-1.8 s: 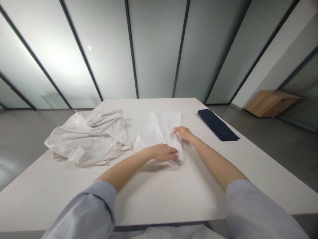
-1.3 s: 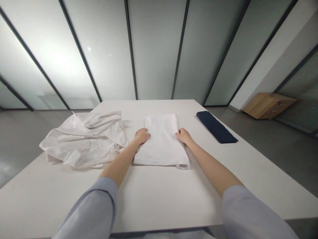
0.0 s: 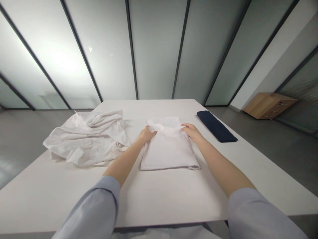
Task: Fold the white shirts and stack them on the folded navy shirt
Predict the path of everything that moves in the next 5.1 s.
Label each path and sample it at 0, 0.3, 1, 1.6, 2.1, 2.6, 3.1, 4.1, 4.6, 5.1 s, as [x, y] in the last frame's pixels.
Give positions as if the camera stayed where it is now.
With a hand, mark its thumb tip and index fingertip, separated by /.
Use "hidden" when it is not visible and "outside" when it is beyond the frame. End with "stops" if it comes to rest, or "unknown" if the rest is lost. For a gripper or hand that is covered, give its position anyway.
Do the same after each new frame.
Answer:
white shirt: [167, 143] [169, 145] [165, 106] [161, 132] [162, 132] [162, 132] [162, 132] [170, 132] [204, 125] hidden
left hand: [156, 133]/[149, 127] [159, 134]/[157, 125] [152, 97]/[150, 91] [156, 147]/[159, 137] [145, 144]/[150, 136] [147, 129]/[147, 128] [159, 133]/[156, 126] [143, 131]/[141, 124] stops
right hand: [181, 130]/[179, 126] [183, 133]/[182, 129] [186, 99]/[184, 93] [181, 145]/[174, 137] [181, 140]/[177, 137] [181, 131]/[180, 132] [171, 131]/[171, 126] [176, 134]/[177, 131] [211, 126]/[214, 123] unknown

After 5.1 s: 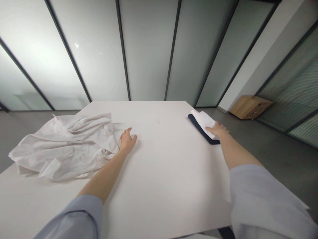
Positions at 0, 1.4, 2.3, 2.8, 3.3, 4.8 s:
white shirt: [70, 145] [71, 144] [154, 136] [157, 140] [159, 145] [154, 151]
left hand: [134, 136]/[132, 129] [114, 125]/[112, 120] [143, 120]/[142, 116] [151, 145]/[146, 140] [155, 134]/[148, 133] [98, 119]/[93, 114]

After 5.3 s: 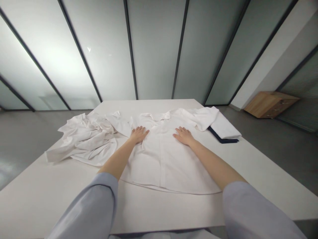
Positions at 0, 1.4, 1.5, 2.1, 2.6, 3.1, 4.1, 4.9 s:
white shirt: [163, 149] [166, 165] [166, 165] [159, 156] [159, 157] [159, 157] [158, 155] [158, 163]
right hand: [174, 134]/[175, 129] [168, 138]/[170, 133] [167, 137]/[170, 132] [182, 125]/[182, 124] [195, 127]/[198, 126] [184, 115]/[180, 115] [187, 125]/[181, 127] [182, 118]/[181, 120]

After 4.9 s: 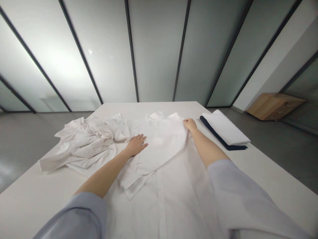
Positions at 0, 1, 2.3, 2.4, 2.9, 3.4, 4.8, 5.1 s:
white shirt: [160, 169] [160, 164] [160, 159] stops
left hand: [147, 144]/[146, 137] [147, 139]/[146, 134] [137, 119]/[136, 109] [147, 129]/[150, 122] [146, 143]/[147, 133] [129, 132]/[131, 130] [139, 128]/[143, 124] [145, 130]/[149, 127]
right hand: [184, 121]/[184, 123] [179, 129]/[180, 125] [175, 141]/[176, 134] [176, 140]/[176, 134] [180, 123]/[179, 124] [196, 119]/[196, 117] [196, 139]/[194, 140] [174, 145]/[174, 144]

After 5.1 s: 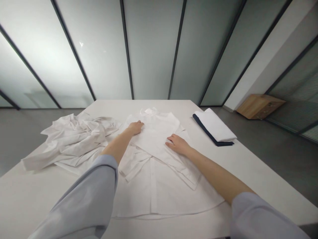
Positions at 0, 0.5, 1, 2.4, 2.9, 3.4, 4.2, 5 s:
white shirt: [155, 158] [155, 157] [155, 169] [154, 182] [155, 184] [155, 175] [155, 147] [154, 136]
left hand: [140, 128]/[144, 125] [138, 128]/[136, 124] [139, 136]/[135, 131] [139, 128]/[139, 124] [142, 133]/[143, 129] [153, 143]/[148, 136] [150, 138]/[146, 136] [144, 146]/[142, 146]
right hand: [167, 142]/[167, 141] [175, 134]/[173, 132] [176, 135]/[177, 135] [163, 127]/[161, 125] [161, 131]/[160, 127] [156, 135]/[158, 129] [155, 135]/[157, 129] [168, 147]/[170, 148]

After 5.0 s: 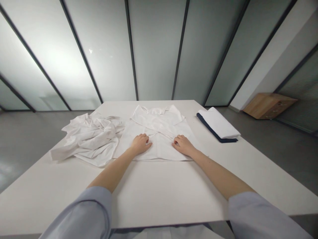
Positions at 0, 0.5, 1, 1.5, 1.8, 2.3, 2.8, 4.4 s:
white shirt: [159, 133] [160, 128] [159, 127] [158, 124] [158, 128] [161, 129] [160, 135] [166, 150]
left hand: [151, 143]/[148, 142] [156, 153]/[153, 140] [143, 142]/[148, 138] [126, 140]/[131, 136] [122, 139]/[128, 138] [126, 115]/[126, 114] [151, 135]/[147, 130] unknown
right hand: [172, 144]/[174, 145] [169, 147]/[171, 137] [177, 145]/[170, 139] [190, 139]/[184, 135] [194, 141]/[189, 139] [197, 110]/[196, 110] [169, 134]/[170, 130] [182, 132]/[181, 131]

